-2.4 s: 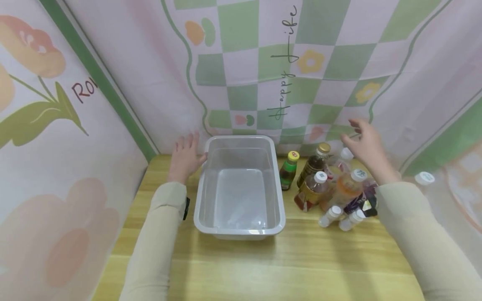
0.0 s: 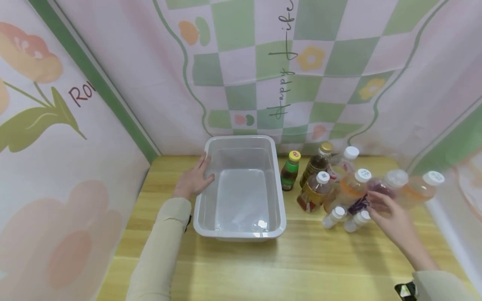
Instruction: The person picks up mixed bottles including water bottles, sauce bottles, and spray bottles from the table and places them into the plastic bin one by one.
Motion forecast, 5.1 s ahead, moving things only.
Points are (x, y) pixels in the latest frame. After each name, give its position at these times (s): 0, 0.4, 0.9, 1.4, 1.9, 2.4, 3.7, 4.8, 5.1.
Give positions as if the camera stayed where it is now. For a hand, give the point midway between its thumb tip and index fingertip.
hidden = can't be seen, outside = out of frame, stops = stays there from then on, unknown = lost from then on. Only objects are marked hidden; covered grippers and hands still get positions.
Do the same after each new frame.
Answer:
small clear bottle with white cap: (357, 222) (357, 222) (357, 221) (355, 223) (363, 214) (365, 203) (257, 152) (230, 158) (230, 160)
right hand: (379, 200) (374, 210) (373, 211) (372, 213) (380, 204) (390, 188) (273, 133) (242, 144) (241, 149)

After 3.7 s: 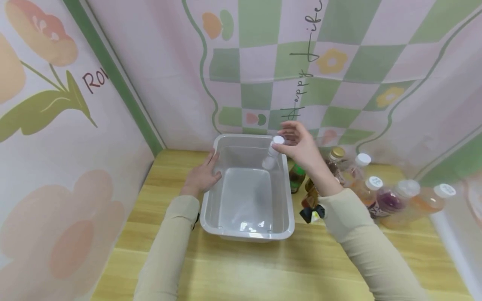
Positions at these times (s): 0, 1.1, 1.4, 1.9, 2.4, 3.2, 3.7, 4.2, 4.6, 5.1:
small clear bottle with white cap: (273, 153) (241, 156) (241, 159) (236, 167) stops
right hand: (289, 134) (253, 143) (251, 148) (247, 157) (246, 160) (243, 161) (243, 158) (243, 157) (249, 149) (257, 135)

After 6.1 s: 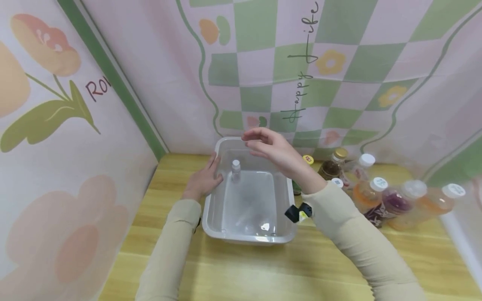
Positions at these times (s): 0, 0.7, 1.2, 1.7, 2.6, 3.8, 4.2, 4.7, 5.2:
small clear bottle with white cap: (344, 225) (344, 225) (344, 225) (344, 225) (344, 225) (343, 226) (338, 225) (335, 214) (330, 208)
right hand: (257, 139) (314, 169) (341, 189) (353, 201) unknown

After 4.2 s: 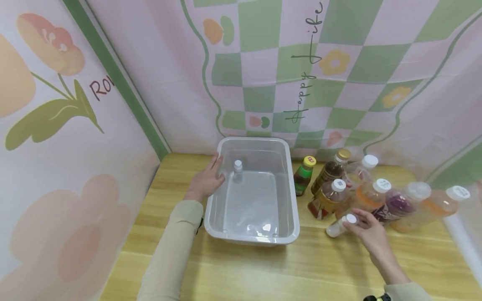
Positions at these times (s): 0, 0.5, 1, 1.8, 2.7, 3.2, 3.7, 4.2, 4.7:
small clear bottle with white cap: (340, 226) (338, 216) (333, 209) (333, 182) (283, 153) (264, 150) (251, 157) (249, 163) (247, 171)
right hand: (359, 217) (354, 206) (350, 195) (354, 167) (297, 134) (274, 135) (261, 143) (259, 152) (258, 160)

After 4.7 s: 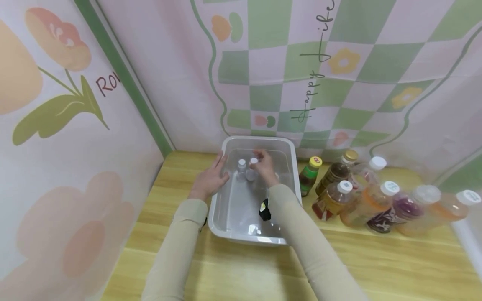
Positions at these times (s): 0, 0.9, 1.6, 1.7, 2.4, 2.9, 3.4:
right hand: (263, 159) (262, 162) (263, 161) (263, 160) (264, 162) (268, 153) (272, 135)

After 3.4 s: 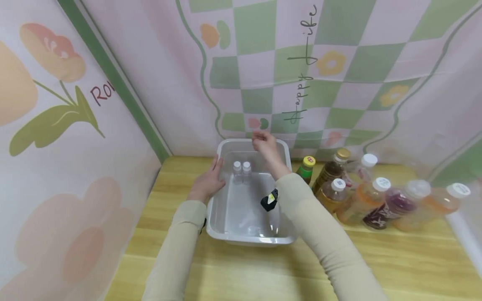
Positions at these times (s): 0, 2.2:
right hand: (265, 136) (480, 184)

